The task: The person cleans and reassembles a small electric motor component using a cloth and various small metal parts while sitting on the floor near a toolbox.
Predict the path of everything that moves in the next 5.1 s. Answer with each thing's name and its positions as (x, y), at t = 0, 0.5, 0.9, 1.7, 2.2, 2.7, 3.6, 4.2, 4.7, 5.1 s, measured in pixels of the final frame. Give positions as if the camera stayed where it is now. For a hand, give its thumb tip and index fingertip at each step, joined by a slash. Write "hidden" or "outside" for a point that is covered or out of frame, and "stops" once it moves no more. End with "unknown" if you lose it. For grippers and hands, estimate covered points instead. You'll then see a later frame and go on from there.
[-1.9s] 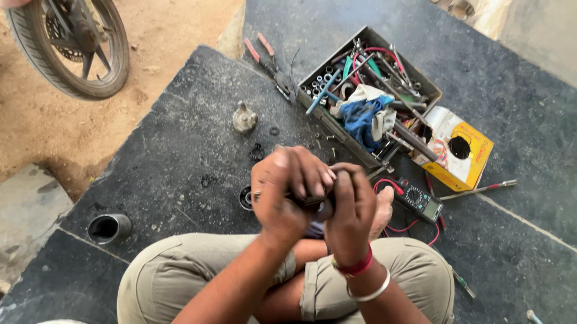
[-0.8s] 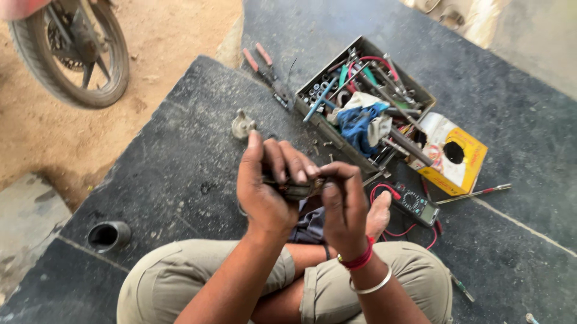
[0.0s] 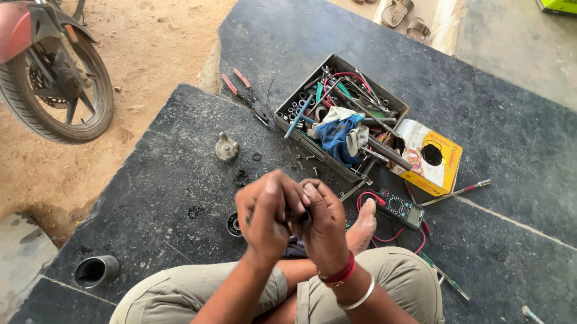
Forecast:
copper-wound motor armature: (294, 216) (278, 197) (259, 194) (228, 189) (237, 165) (228, 180) (272, 193) (266, 186) (290, 188) (284, 188)
dark piece of sandpaper: (306, 219) (294, 208) (287, 209) (270, 211) (301, 206) (277, 216) (313, 217) (315, 211) (322, 223) (307, 231)
left hand: (255, 176)/(276, 207) (241, 169)/(265, 191) (281, 189)/(290, 208) (209, 151)/(214, 164) (229, 150)/(235, 133) (216, 160)/(224, 144) (228, 176)/(270, 139) (237, 170)/(261, 127) (267, 167)/(291, 133) (272, 169)/(294, 149)
right hand: (312, 184)/(299, 187) (304, 184)/(295, 184) (299, 182)/(288, 182) (277, 204)/(273, 185) (298, 185)/(283, 174) (267, 223)/(274, 208) (295, 210)/(296, 205) (314, 212)/(304, 192) (308, 220)/(317, 214) (297, 225)/(300, 220)

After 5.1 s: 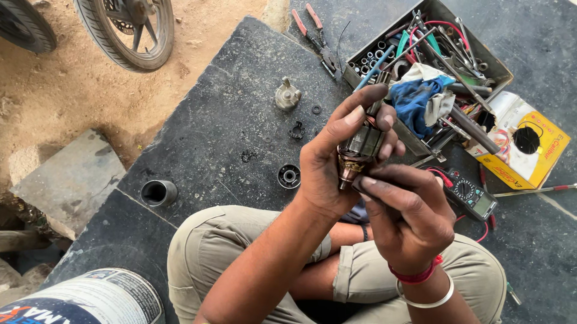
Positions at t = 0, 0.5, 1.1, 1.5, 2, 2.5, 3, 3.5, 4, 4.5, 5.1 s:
copper-wound motor armature: (362, 141) (354, 146) (345, 145) (347, 143) (359, 145) (366, 148) (367, 153) (367, 151) (367, 149) (375, 156) (372, 154)
dark piece of sandpaper: (379, 193) (366, 186) (374, 202) (369, 200) (382, 191) (385, 201) (389, 204) (388, 204) (392, 200) (395, 205) (394, 206)
left hand: (353, 116)/(382, 96) (339, 126)/(373, 99) (288, 117)/(362, 97) (289, 114)/(364, 93) (293, 96)/(393, 95) (311, 94)/(404, 109) (313, 95)/(404, 110) (315, 95)/(404, 109) (311, 92)/(405, 108) (329, 98)/(417, 118) (323, 97)/(418, 116)
right hand: (367, 185)/(374, 180) (364, 189)/(368, 184) (361, 190)/(362, 182) (360, 186)/(363, 177) (363, 191)/(373, 184) (365, 188)/(372, 181) (365, 194)/(370, 183) (368, 199)/(370, 187) (365, 191)/(374, 184) (368, 196)/(369, 184) (368, 198)/(369, 186)

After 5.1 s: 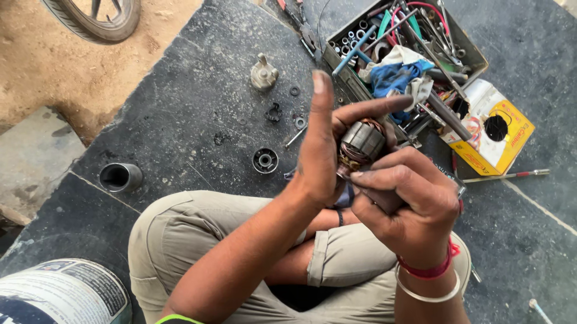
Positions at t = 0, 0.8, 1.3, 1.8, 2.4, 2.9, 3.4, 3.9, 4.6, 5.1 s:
copper-wound motor armature: (362, 141) (353, 134) (361, 139) (350, 134) (363, 127) (362, 125) (358, 122) (364, 122) (355, 123) (359, 123)
dark piece of sandpaper: (383, 197) (378, 201) (379, 203) (371, 202) (380, 189) (380, 188) (376, 192) (371, 189) (374, 188) (385, 187)
left hand: (314, 77)/(411, 103) (285, 75)/(394, 85) (292, 72)/(403, 92) (278, 71)/(391, 75) (300, 80)/(383, 95) (289, 84)/(374, 97) (277, 93)/(370, 105) (280, 90)/(377, 105) (271, 86)/(368, 95) (271, 86)/(373, 93)
right hand: (356, 189)/(359, 176) (347, 186)/(358, 181) (352, 188)/(363, 180) (349, 183)/(357, 177) (354, 167)/(365, 164) (354, 167)/(363, 160) (351, 179)/(356, 169) (347, 175)/(354, 167) (349, 174)/(353, 163) (357, 167)/(363, 159)

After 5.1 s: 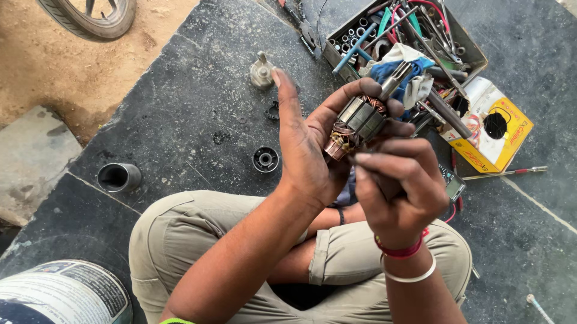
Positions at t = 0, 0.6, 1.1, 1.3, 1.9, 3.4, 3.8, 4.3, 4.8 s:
copper-wound motor armature: (360, 120) (359, 123) (358, 125) (353, 121) (353, 115) (367, 118) (358, 122) (343, 116) (342, 118)
dark piece of sandpaper: (386, 184) (374, 185) (371, 186) (371, 186) (370, 187) (386, 178) (379, 184) (373, 184) (370, 187)
left hand: (269, 81)/(375, 88) (275, 87)/(374, 100) (276, 86)/(373, 98) (270, 84)/(364, 89) (264, 79)/(363, 82) (292, 85)/(384, 87) (292, 87)/(370, 96) (273, 92)/(349, 90) (272, 95)/(348, 92)
right hand: (358, 164)/(364, 156) (350, 172)/(357, 159) (348, 167)/(354, 157) (344, 169)/(352, 160) (347, 165)/(354, 159) (357, 157)/(365, 147) (350, 168)/(359, 158) (347, 170)/(356, 160) (343, 173)/(352, 163)

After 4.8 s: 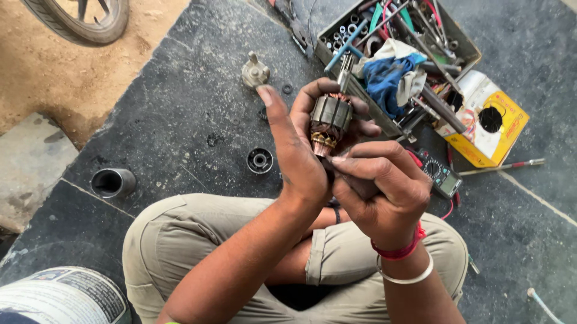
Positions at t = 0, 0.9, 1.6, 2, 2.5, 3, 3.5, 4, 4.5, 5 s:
copper-wound motor armature: (331, 116) (345, 118) (343, 117) (351, 121) (347, 122) (340, 118) (335, 113) (347, 118) (347, 121) (342, 118)
left hand: (260, 96)/(337, 90) (269, 83)/(347, 88) (271, 85)/(350, 96) (277, 81)/(361, 97) (278, 84)/(358, 97) (272, 86)/(347, 96) (261, 87)/(339, 88) (256, 88)/(352, 90) (271, 98)/(351, 101) (258, 86)/(347, 92)
right hand: (334, 171)/(342, 162) (339, 156)/(345, 148) (336, 167)/(341, 152) (339, 163)/(344, 151) (343, 166)/(352, 158) (336, 162)/(342, 154) (335, 165)/(344, 158) (340, 168)/(354, 163) (339, 174)/(348, 162) (340, 169)/(350, 159)

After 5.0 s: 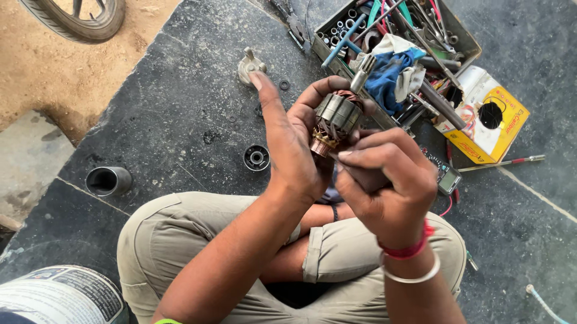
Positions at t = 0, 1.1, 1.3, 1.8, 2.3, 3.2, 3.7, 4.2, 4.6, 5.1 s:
copper-wound motor armature: (338, 114) (335, 114) (337, 113) (335, 112) (334, 114) (327, 109) (332, 115) (326, 111) (317, 109) (315, 114)
dark piece of sandpaper: (368, 178) (356, 180) (358, 181) (357, 180) (358, 180) (353, 178) (357, 177) (359, 175) (345, 182) (346, 184)
left hand: (252, 81)/(343, 87) (256, 78)/(339, 86) (254, 79)/(340, 86) (257, 80)/(338, 86) (255, 83)/(333, 86) (276, 72)/(333, 85) (323, 80)/(348, 89) (310, 75)/(347, 98) (297, 78)/(338, 96) (290, 78)/(336, 75)
right hand: (337, 166)/(346, 156) (335, 164)/(343, 155) (332, 164)/(341, 158) (330, 165)/(340, 160) (332, 164)/(339, 158) (329, 167)/(336, 160) (328, 164)/(336, 157) (329, 164)/(337, 156) (326, 165)/(333, 161) (325, 166)/(331, 163)

